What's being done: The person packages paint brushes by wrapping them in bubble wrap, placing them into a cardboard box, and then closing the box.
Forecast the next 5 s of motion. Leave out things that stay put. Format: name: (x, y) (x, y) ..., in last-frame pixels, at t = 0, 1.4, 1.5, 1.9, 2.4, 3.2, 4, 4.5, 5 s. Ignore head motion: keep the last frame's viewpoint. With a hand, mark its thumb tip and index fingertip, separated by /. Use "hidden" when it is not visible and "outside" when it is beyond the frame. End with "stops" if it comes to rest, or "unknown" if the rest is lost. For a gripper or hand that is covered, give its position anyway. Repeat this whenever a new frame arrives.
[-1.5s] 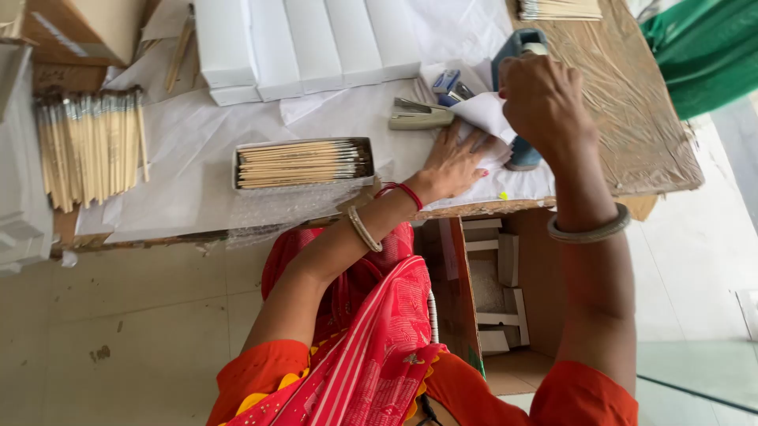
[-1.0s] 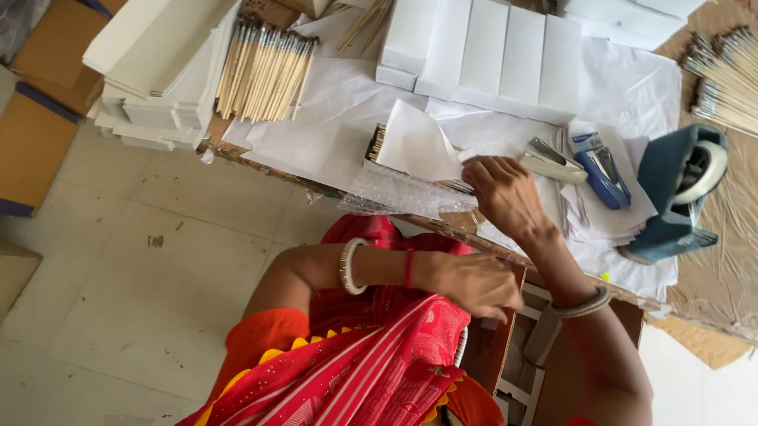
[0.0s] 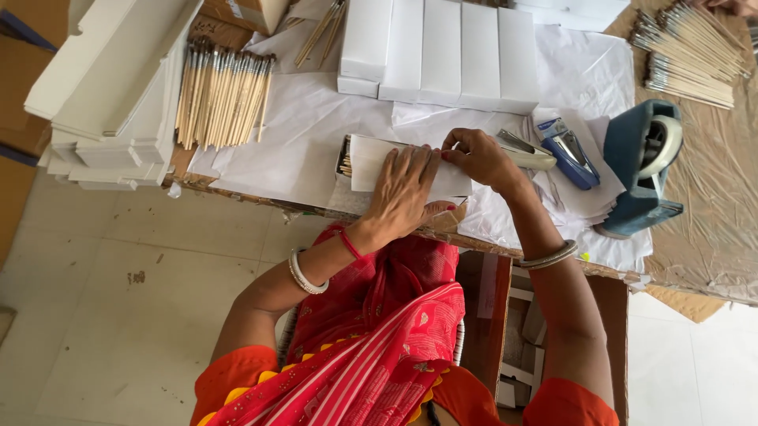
white cardboard box of paint brushes: (403, 169) (437, 178) (445, 183) (411, 173) (406, 196) (453, 210) (455, 204) (405, 187) (403, 226)
small white paper sheet: (405, 168) (406, 186) (412, 189) (392, 175) hidden hidden hidden hidden hidden
clear bubble wrap sheet: (361, 204) (444, 208) (451, 192) (429, 158) (433, 193) (483, 213) (464, 201) (408, 184) (408, 219)
left hand: (454, 208)/(433, 152) (336, 204)/(387, 168) (366, 220)/(390, 165) (364, 162)/(355, 157) (335, 140)/(328, 139) (388, 214)/(413, 165) (406, 218)/(416, 168) (381, 201)/(368, 156) (369, 235)/(371, 185)
right hand: (442, 154)/(447, 154) (433, 244)/(431, 183) (439, 248)/(439, 184) (452, 193)/(446, 162) (445, 170)/(443, 164) (391, 218)/(422, 170) (615, 388)/(615, 387) (487, 355)/(483, 357) (478, 363)/(476, 364)

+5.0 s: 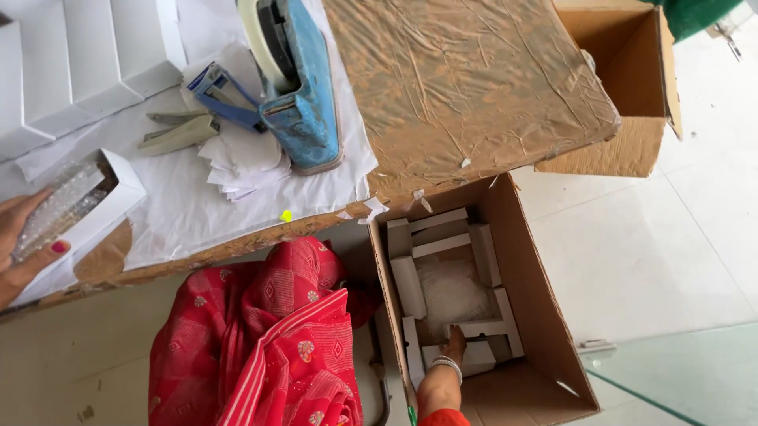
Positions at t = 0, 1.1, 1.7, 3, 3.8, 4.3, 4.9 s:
white cardboard box of paint brushes: (69, 219) (115, 211) (133, 244) (121, 250) (142, 212) (99, 246) (106, 249)
clear bubble wrap sheet: (59, 209) (118, 198) hidden hidden hidden hidden hidden
white cardboard box lid: (464, 359) (394, 337) (47, 235) outside outside outside outside
left hand: (67, 240)/(46, 189) (124, 241)/(108, 179) (113, 259)/(106, 212) outside (130, 243)/(131, 204) (76, 261)/(76, 249) (89, 261)/(85, 248)
right hand: (450, 324)/(455, 325) (450, 358)/(462, 327) (204, 188)/(215, 169) (84, 289)/(46, 232) (142, 229)/(140, 188) (125, 275)/(104, 243) (387, 138)/(405, 133)

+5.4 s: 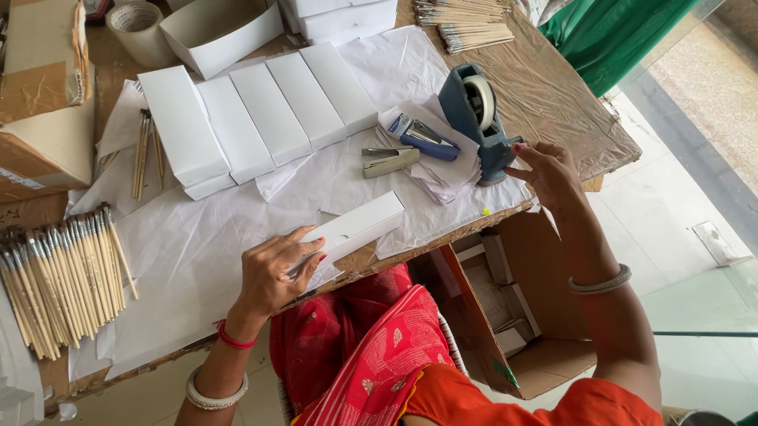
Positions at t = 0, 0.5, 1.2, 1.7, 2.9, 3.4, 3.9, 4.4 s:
white cardboard box of paint brushes: (340, 237) (340, 237) (345, 238) (345, 234) (342, 237) (340, 231) (334, 227) (317, 220)
white cardboard box lid: (340, 232) (340, 233) (345, 233) (345, 229) (342, 233) (338, 228) (332, 223) (316, 211)
left hand: (321, 253)/(320, 241) (320, 254)/(317, 242) (321, 253)/(319, 241) (320, 251)/(319, 241) (316, 251)/(313, 242) (309, 254)/(317, 233) (299, 264)/(315, 246) (326, 225)/(325, 212)
right hand: (521, 144)/(519, 148) (515, 146)/(516, 150) (449, 249)/(443, 253) (506, 236)/(500, 234) (509, 181)/(496, 186) (371, 214)/(326, 249) (408, 229)/(396, 226) (458, 202)/(453, 195)

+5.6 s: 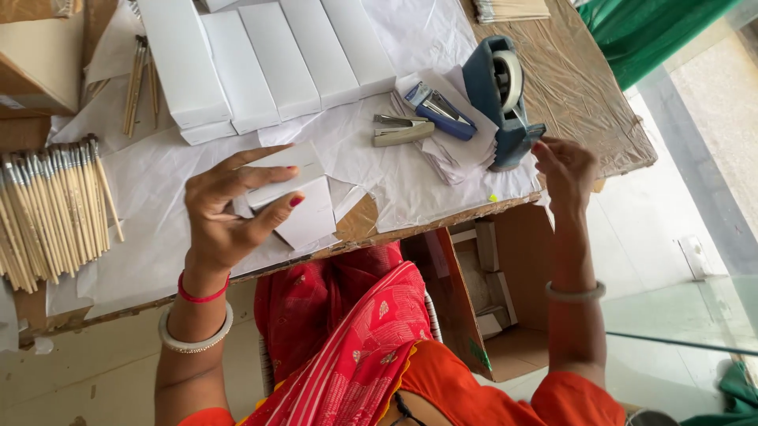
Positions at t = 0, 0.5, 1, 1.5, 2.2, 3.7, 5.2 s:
white cardboard box of paint brushes: (290, 195) (306, 232) (292, 199) (342, 171) (335, 188) (333, 183) (295, 165)
white cardboard box lid: (288, 187) (307, 229) (295, 193) (341, 168) (335, 184) (331, 179) (294, 156)
left hand: (299, 198)/(289, 174) (334, 246)/(312, 226) (310, 221)/(326, 201) (320, 216)/(315, 171) (306, 207)/(309, 198) (299, 205)/(328, 199) (322, 169)/(316, 154)
right hand: (535, 149)/(535, 150) (432, 224)/(352, 247) (399, 222)/(327, 222) (565, 161)/(560, 154) (532, 114)/(526, 121) (401, 203)/(379, 208) (563, 151)/(561, 148)

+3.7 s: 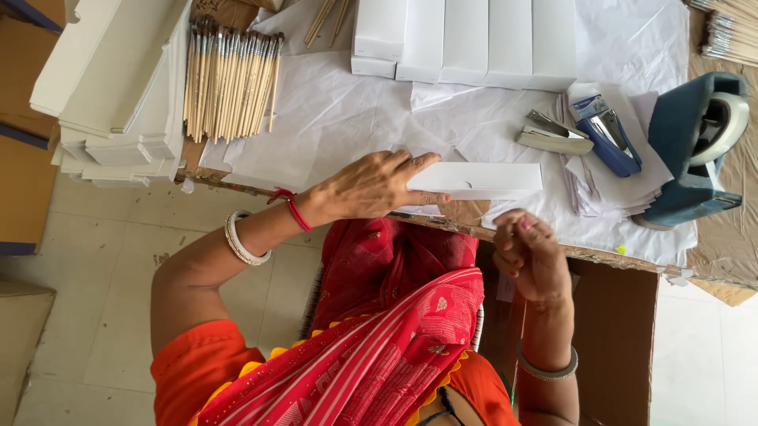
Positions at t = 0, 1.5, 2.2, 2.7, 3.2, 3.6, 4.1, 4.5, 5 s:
white cardboard box of paint brushes: (468, 183) (487, 169) (468, 242) (463, 232) (451, 222) (518, 15) outside (481, 156) (481, 156)
white cardboard box lid: (468, 179) (491, 159) (471, 240) (466, 229) (451, 222) (522, 10) outside (481, 152) (481, 152)
left hand: (415, 190)/(449, 195) (474, 167)/(478, 152) (461, 235)/(451, 222) (459, 226)/(473, 216) (439, 233)/(451, 201) (426, 21)/outside outside (465, 103)/(481, 64) (532, 251)/(543, 248)
right hand: (520, 225)/(492, 222) (728, 236)/(725, 231) (554, 270)/(486, 259) (552, 244)/(465, 224) (510, 213)/(456, 209) (536, 42)/(524, 27) outside/(461, 16) (528, 180)/(517, 154) (534, 319)/(532, 319)

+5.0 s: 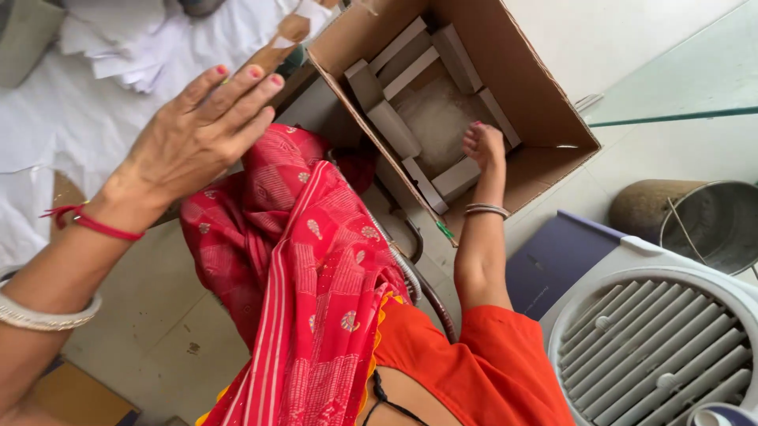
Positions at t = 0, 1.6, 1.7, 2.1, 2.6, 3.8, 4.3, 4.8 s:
empty white cardboard box tray: hidden hidden hidden (403, 167) (329, 284) (108, 121) (104, 87) (70, 67)
bubble wrap sheet with black print: hidden hidden (403, 186) (453, 157) (377, 309) (160, 167) (151, 141) (125, 121)
right hand: (474, 128)/(471, 130) (399, 125)/(401, 118) (389, 137)/(390, 130) (416, 174)/(404, 173) (351, 236)/(341, 227) (163, 71)/(145, 35) (116, 84)/(115, 74) (139, 60)/(96, 54)

